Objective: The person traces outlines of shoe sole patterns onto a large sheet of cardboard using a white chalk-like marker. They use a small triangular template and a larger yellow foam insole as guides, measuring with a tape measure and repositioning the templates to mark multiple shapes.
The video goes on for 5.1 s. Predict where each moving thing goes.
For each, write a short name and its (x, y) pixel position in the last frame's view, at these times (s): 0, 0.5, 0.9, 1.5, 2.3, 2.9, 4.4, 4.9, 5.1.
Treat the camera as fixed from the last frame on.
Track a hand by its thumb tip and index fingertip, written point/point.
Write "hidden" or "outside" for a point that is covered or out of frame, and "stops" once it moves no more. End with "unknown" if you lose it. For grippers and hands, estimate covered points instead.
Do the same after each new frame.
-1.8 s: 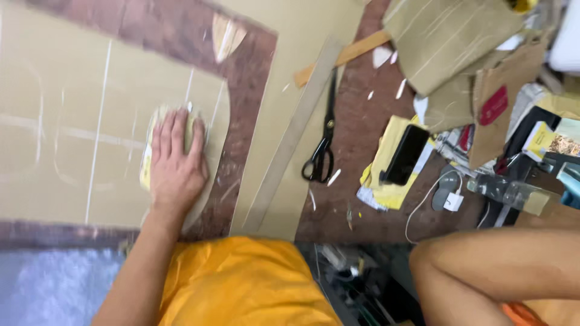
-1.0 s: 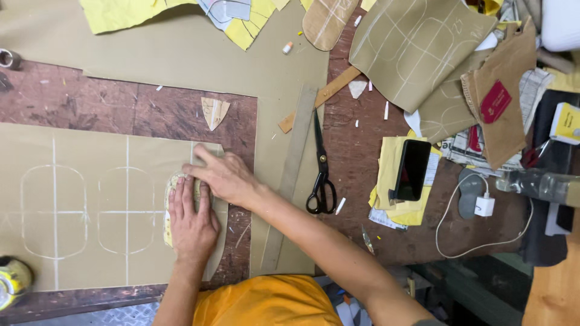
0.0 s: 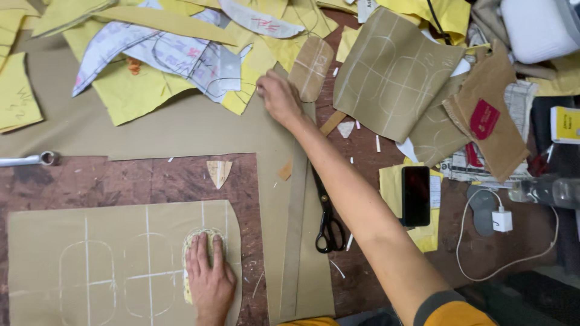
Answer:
white chalk stick: (378, 143) (386, 151) (343, 176) (192, 248) (213, 251) (212, 250) (222, 263) stops
left hand: (221, 259)/(216, 235) (219, 261)/(219, 237) (226, 273)/(226, 243) (226, 276)/(225, 249) (225, 273)/(225, 248) (226, 271)/(223, 248) (227, 269)/(223, 248) stops
right hand: (262, 88)/(260, 82) (385, 155)/(393, 153) (349, 173)/(344, 173) (207, 239)/(202, 236) (226, 239)/(223, 237) (228, 240)/(224, 238) (236, 258)/(233, 255) (239, 257)/(236, 254) (240, 248)/(231, 242)

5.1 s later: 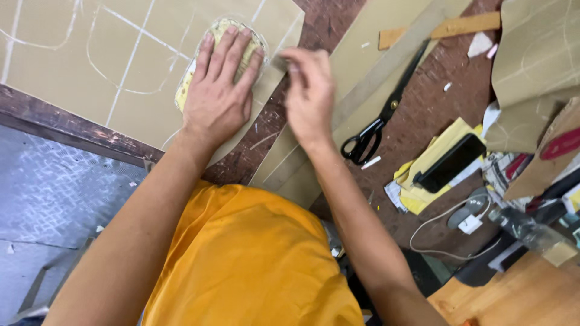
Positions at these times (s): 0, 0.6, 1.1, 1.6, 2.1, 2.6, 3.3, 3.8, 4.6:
white chalk stick: (267, 73) (274, 50) (270, 70) (267, 89) (249, 121) (249, 115) (244, 132) (233, 132) (274, 129)
left hand: (246, 85)/(257, 48) (213, 98)/(244, 67) (201, 117)/(243, 73) (205, 115)/(251, 78) (208, 114)/(251, 80) (216, 119)/(247, 76) (221, 119)/(261, 72) (227, 118)/(268, 74) (228, 116)/(277, 68)
right hand: (286, 69)/(279, 53) (256, 73)/(262, 53) (255, 73)/(262, 50) (267, 95)/(271, 85) (251, 132)/(250, 125) (250, 129)/(251, 124) (243, 141)/(247, 137) (232, 142)/(236, 139) (273, 137)/(282, 129)

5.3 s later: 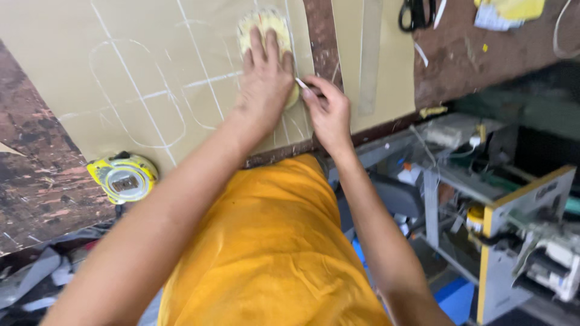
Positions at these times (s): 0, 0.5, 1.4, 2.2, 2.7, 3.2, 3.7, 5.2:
white chalk stick: (302, 84) (293, 30) (224, 75) (232, 80) (221, 69) (217, 50) (216, 69) outside
left hand: (273, 84)/(278, 51) (287, 82)/(281, 41) (311, 50)/(295, 24) (311, 53)/(295, 23) (310, 46)/(288, 13) (298, 53)/(284, 15) (303, 54)/(287, 22) (297, 52)/(273, 15)
right hand: (306, 93)/(307, 78) (298, 38)/(293, 27) (228, 66)/(218, 69) (232, 72)/(226, 72) (220, 59)/(214, 57) (216, 41)/(210, 37) (215, 61)/(209, 57) outside

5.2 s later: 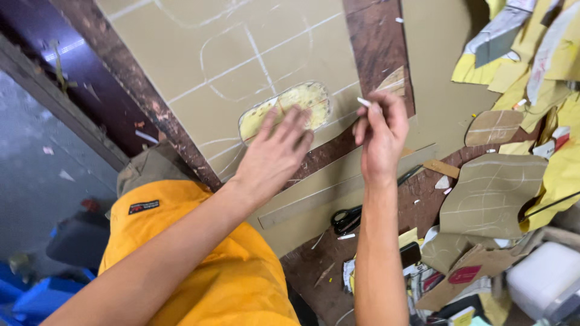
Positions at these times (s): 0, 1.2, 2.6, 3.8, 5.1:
yellow oval sole template: (285, 113) (143, 41) (282, 134) (278, 125) (275, 119)
white chalk stick: (364, 102) (352, 191) (311, 172) (303, 160) (302, 156)
left hand: (290, 156)/(308, 126) (106, 7)/outside (265, 139)/(298, 101) (237, 153)/(286, 105) (291, 140)/(315, 121)
right hand: (375, 103)/(372, 97) (353, 196)/(353, 189) (301, 162)/(309, 152) (293, 150)/(323, 128) (293, 146)/(326, 124)

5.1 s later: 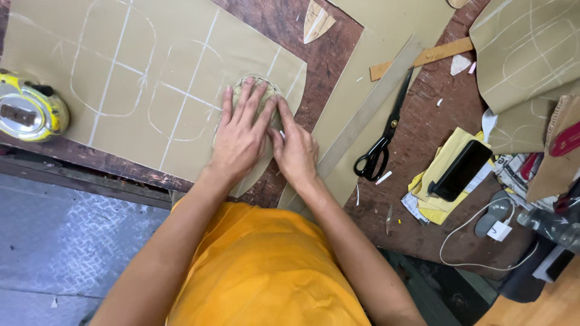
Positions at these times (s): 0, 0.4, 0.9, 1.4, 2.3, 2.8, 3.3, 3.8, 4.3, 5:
white chalk stick: (282, 134) (303, 125) (301, 99) (301, 82) (278, 80) (266, 70) (254, 68) (244, 65) (251, 67) (260, 66)
right hand: (270, 131)/(281, 93) (288, 123)/(298, 108) (295, 103)/(292, 93) (291, 76)/(288, 76) (283, 86)/(282, 78) (273, 74)/(271, 67) (263, 71)/(261, 64) (256, 66)/(250, 62) (261, 64)/(254, 59) (268, 67)/(262, 59)

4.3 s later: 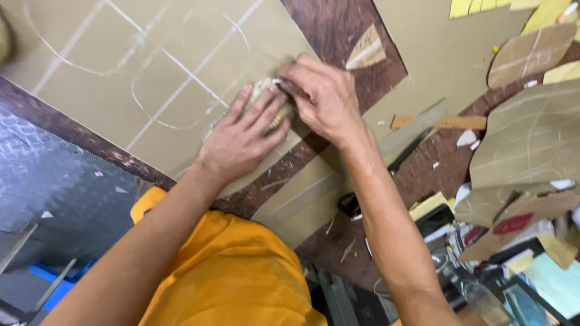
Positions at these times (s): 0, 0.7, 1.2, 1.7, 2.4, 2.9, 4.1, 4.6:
yellow oval sole template: (251, 118) (251, 118) (251, 118) (251, 118) (251, 118) (251, 118) (264, 142) outside
white chalk stick: (276, 81) (287, 87) (301, 111) (301, 120) (308, 131) (289, 147) (354, 240) (312, 236)
left hand: (270, 141)/(286, 119) (268, 140)/(287, 119) (269, 136)/(291, 114) (272, 139)/(291, 114) (269, 137)/(292, 115) (271, 135)/(295, 118) (257, 166)/(254, 105) (17, 122)/outside
right hand: (288, 83)/(283, 75) (296, 90)/(294, 80) (309, 108)/(310, 100) (307, 125)/(308, 117) (313, 135)/(314, 126) (295, 151)/(296, 145) (373, 211)/(361, 215) (323, 233)/(325, 213)

